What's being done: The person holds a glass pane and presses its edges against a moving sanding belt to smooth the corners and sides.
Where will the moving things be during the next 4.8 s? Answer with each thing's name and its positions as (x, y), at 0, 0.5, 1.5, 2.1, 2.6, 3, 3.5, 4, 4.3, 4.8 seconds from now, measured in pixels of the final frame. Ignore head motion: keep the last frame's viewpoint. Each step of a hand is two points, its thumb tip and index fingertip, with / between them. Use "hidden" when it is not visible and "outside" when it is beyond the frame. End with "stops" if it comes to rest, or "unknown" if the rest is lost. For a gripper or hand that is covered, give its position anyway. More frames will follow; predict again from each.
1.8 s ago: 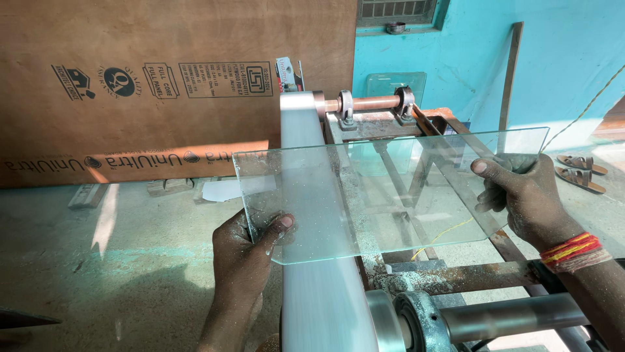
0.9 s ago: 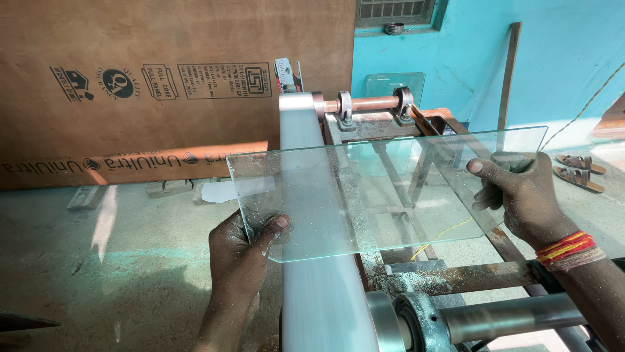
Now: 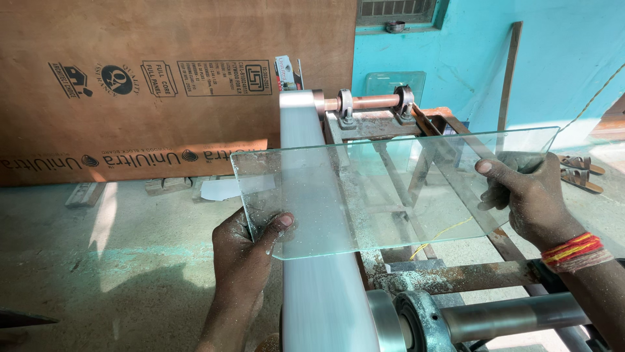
clear glass pane: (383, 197) (377, 196) (348, 201) (340, 200) (327, 203) (318, 203) (315, 205) (310, 204) (307, 203) (299, 205)
left hand: (291, 218)/(285, 216) (282, 221)/(278, 216) (248, 229)/(250, 228) (240, 226)/(238, 235) (224, 227)/(222, 235) (213, 231)/(213, 233) (209, 229)/(209, 231) (205, 230)/(205, 231) (204, 230)/(204, 231) (193, 231)/(194, 230)
right hand: (481, 166)/(491, 183) (470, 166)/(481, 185) (437, 169)/(444, 176) (428, 167)/(439, 137) (414, 169)/(432, 143) (406, 175)/(419, 180) (401, 179)/(418, 195) (395, 178)/(415, 194) (393, 174)/(414, 194) (383, 175)/(402, 193)

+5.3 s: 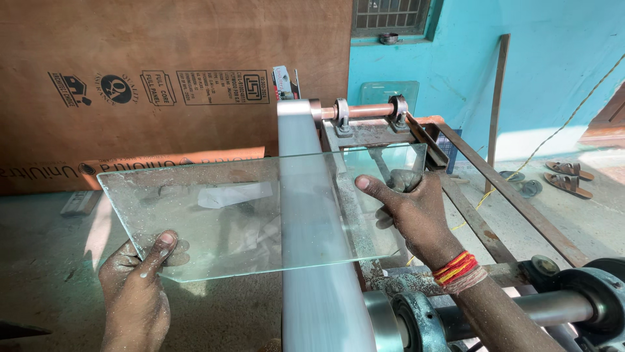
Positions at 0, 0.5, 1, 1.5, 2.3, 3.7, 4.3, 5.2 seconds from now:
clear glass pane: (277, 211) (262, 217) (248, 219) (232, 219) (224, 224) (220, 222) stops
left hand: (169, 239)/(169, 237) (154, 245)/(153, 238) (138, 248)/(129, 237) (120, 248)/(115, 245) (109, 248)/(104, 244) (101, 246)/(95, 243) stops
right hand: (360, 185)/(379, 195) (340, 186)/(368, 207) (327, 191)/(344, 203) (312, 191)/(333, 211) (310, 200)/(337, 222) (305, 195)/(325, 215) (304, 193)/(320, 207) (302, 193)/(319, 200)

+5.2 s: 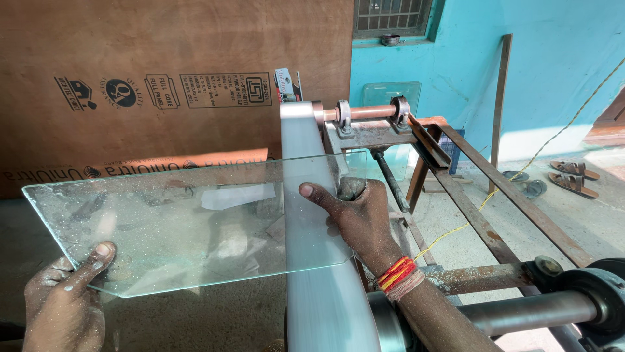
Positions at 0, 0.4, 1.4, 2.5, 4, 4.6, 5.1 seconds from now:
clear glass pane: (221, 220) (220, 220) (232, 220) (268, 217) (319, 212) (344, 209) (363, 210)
left hand: (103, 250)/(97, 249) (102, 251)/(97, 246) (118, 247)/(114, 242) (168, 238)/(165, 230) (224, 231)/(221, 231) (251, 230)/(248, 234) (271, 229)/(269, 226)
right hand: (303, 193)/(320, 201) (305, 194)/(321, 204) (317, 191)/(334, 209) (354, 186)/(376, 199) (405, 180)/(422, 195) (430, 176)/(443, 182) (451, 179)/(465, 196)

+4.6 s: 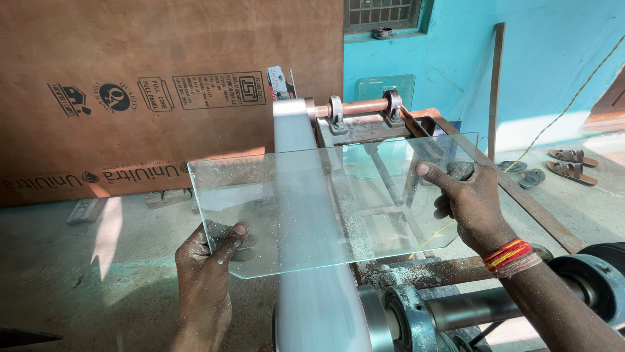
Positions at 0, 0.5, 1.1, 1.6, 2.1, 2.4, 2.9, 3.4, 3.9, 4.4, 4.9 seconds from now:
clear glass pane: (336, 206) (355, 206) (371, 205) (359, 204) (344, 206) (332, 205) (310, 208) (280, 213) (247, 220) (227, 225) (231, 221)
left hand: (243, 230)/(240, 234) (263, 228)/(261, 225) (275, 228)/(270, 221) (260, 232)/(256, 230) (244, 233)/(243, 242) (232, 232)/(232, 242) (210, 236)/(209, 241) (175, 242)/(178, 242) (143, 253)/(143, 249) (122, 256)/(115, 247) (125, 252)/(121, 251)
right hand: (420, 171)/(434, 176) (441, 173)/(457, 189) (463, 172)/(474, 191) (449, 173)/(463, 193) (434, 173)/(451, 191) (422, 172)/(433, 181) (393, 177)/(407, 188) (358, 180)/(379, 194) (327, 189)/(356, 209) (307, 195)/(337, 219) (310, 190)/(339, 217)

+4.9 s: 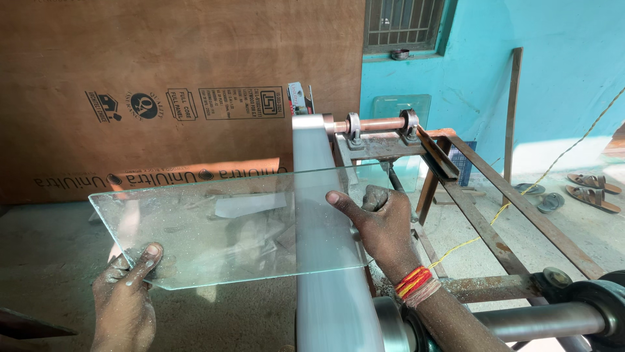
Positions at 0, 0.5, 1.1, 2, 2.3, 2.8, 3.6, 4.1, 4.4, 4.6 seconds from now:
clear glass pane: (253, 225) (278, 223) (313, 221) (356, 217) (370, 215) (390, 214) (339, 221) (283, 227) (260, 230) (246, 233)
left hand: (154, 248)/(149, 248) (183, 246)/(184, 245) (218, 240)/(218, 244) (268, 237)/(267, 241) (283, 234)/(281, 234) (304, 232)/(299, 228) (243, 249)/(241, 250) (185, 256)/(184, 252) (162, 258)/(155, 247) (150, 260)/(148, 255)
right hand: (331, 198)/(357, 225) (356, 196)/(378, 220) (392, 196)/(410, 220) (436, 184)/(450, 190) (451, 180)/(466, 201) (473, 183)/(488, 206) (424, 191)/(435, 194) (371, 197)/(391, 221) (350, 200)/(376, 225) (336, 204)/(363, 228)

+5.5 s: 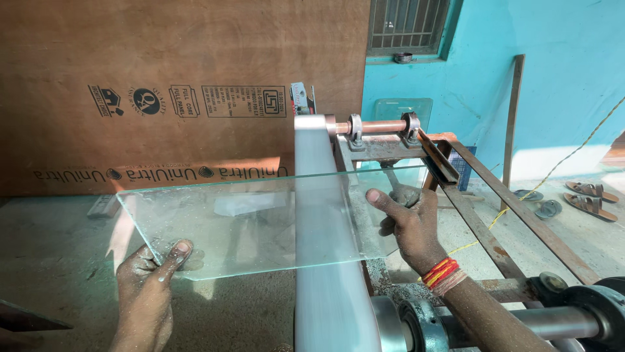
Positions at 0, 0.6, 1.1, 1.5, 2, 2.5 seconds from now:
clear glass pane: (281, 223) (373, 215) (368, 214) (298, 219) (250, 226) (242, 228)
left hand: (185, 248)/(185, 246) (284, 233)/(282, 231) (282, 230)/(278, 235) (204, 244)/(204, 246) (152, 255)/(150, 248) (139, 260)/(139, 259)
right hand: (369, 195)/(389, 219) (463, 185)/(472, 210) (459, 180)/(472, 204) (377, 182)/(399, 205) (331, 189)/(351, 213) (320, 190)/(340, 217)

